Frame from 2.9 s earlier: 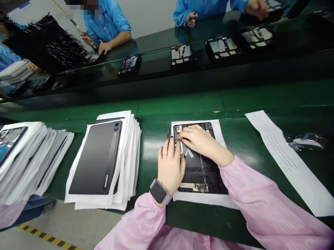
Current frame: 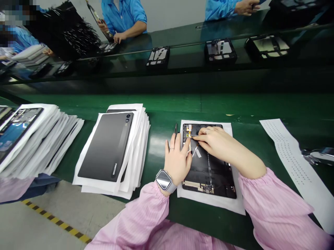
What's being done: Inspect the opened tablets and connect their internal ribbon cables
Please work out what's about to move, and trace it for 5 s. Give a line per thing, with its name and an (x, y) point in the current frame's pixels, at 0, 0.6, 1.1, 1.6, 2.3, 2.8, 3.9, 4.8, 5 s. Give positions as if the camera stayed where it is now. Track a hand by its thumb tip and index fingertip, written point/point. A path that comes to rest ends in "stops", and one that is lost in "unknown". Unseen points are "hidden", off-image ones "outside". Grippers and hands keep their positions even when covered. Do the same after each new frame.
short white ribbon cable: (198, 152) (198, 152) (198, 152) (198, 152) (198, 152) (199, 153) (198, 153) (199, 150) (195, 140)
right hand: (200, 140)/(195, 141) (201, 144)/(198, 145) (204, 144)/(199, 143) (201, 146)/(192, 139) (203, 146)/(197, 147) (203, 149)/(201, 150) (205, 147)/(204, 148) (203, 146)/(201, 148) (199, 137)/(197, 139)

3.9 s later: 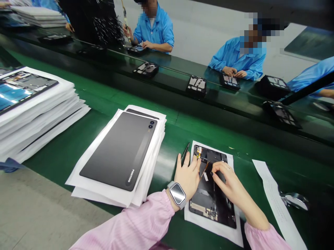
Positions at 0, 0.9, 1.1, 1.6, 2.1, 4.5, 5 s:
short white ribbon cable: (206, 176) (210, 175) (207, 164) (202, 159) (201, 157) hidden hidden
left hand: (201, 172)/(201, 158) (200, 172)/(201, 159) (200, 172)/(201, 159) (200, 172)/(200, 158) (200, 172)/(201, 158) (200, 169)/(198, 152) (200, 172)/(199, 157)
right hand: (214, 172)/(213, 174) (215, 172)/(212, 173) (211, 163)/(209, 164) (205, 158)/(202, 160) (204, 159)/(202, 156) (203, 170)/(199, 158) (205, 158)/(199, 156)

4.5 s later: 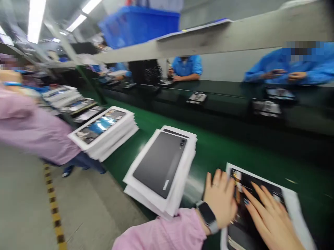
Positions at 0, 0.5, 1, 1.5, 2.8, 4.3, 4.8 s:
short white ribbon cable: hidden hidden (242, 190) (247, 195) hidden (244, 195) (244, 195)
left hand: (240, 201)/(236, 179) (242, 207)/(238, 187) (242, 208)/(241, 188) (243, 207)/(240, 187) (242, 208)/(239, 189) (238, 207)/(239, 189) (236, 207)/(238, 189)
right hand: (247, 205)/(239, 188) (247, 190)/(240, 186) (248, 189)/(244, 189) (255, 197)/(254, 201) (255, 206)/(250, 195) (258, 196)/(252, 196) (260, 201)/(257, 201)

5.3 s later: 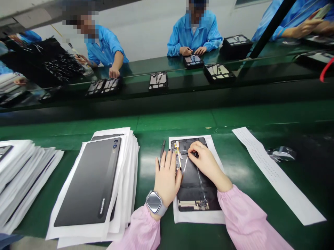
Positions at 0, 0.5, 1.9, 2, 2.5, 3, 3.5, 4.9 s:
long thin copper flex cable: (186, 164) (185, 166) (184, 168) (184, 168) (184, 171) stops
left hand: (176, 169)/(175, 153) (172, 160)/(174, 150) (172, 154)/(175, 148) (172, 154)/(175, 148) (173, 154)/(175, 147) (173, 153)/(174, 147) (174, 152)/(174, 147) (170, 152)/(177, 154)
right hand: (191, 153)/(189, 155) (191, 153)/(189, 155) (190, 153)/(189, 156) (190, 154)/(189, 156) (187, 153)/(183, 153) (184, 156)/(180, 154) (186, 163)/(180, 153) (185, 157)/(181, 153)

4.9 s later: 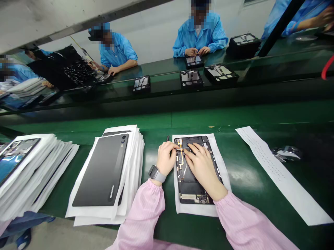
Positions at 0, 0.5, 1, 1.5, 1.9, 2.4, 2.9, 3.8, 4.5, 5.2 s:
short white ribbon cable: hidden (180, 150) (187, 169) stops
long thin copper flex cable: (186, 168) (186, 168) (186, 168) (187, 161) (187, 161) (187, 163) (187, 160) (186, 161) (185, 160) (183, 162)
left hand: (173, 149)/(180, 151) (173, 149)/(177, 145) (178, 168)/(181, 156) (180, 165)/(181, 154) stops
right hand: (187, 154)/(184, 151) (187, 150)/(184, 151) (187, 150)/(185, 152) (189, 150)/(186, 153) (190, 152)/(188, 155) (185, 149)/(185, 152) (187, 147)/(184, 150) (188, 147)/(187, 150) (188, 148)/(187, 150) (186, 151)/(185, 149)

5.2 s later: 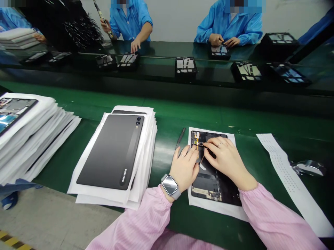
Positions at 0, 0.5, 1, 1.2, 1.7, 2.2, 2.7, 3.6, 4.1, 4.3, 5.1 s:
short white ribbon cable: (202, 167) (202, 167) (202, 167) (202, 167) (205, 165) (205, 146) (198, 143) stops
left hand: (198, 162)/(200, 151) (197, 163)/(200, 151) (197, 163)/(200, 151) (197, 163)/(200, 150) (198, 161)/(200, 151) (198, 162)/(200, 149) (199, 162)/(199, 149) (199, 163)/(199, 149) (200, 163)/(199, 149) (199, 163)/(199, 149) (194, 155)/(197, 143)
right hand: (205, 147)/(203, 145) (206, 153)/(199, 145) (208, 154)/(201, 147) (208, 154)/(202, 148) (209, 165)/(208, 169) (211, 147)/(210, 150) (201, 142)/(201, 146) (202, 141)/(202, 145) (201, 141)/(201, 145) (201, 142)/(201, 144) (201, 143)/(201, 141)

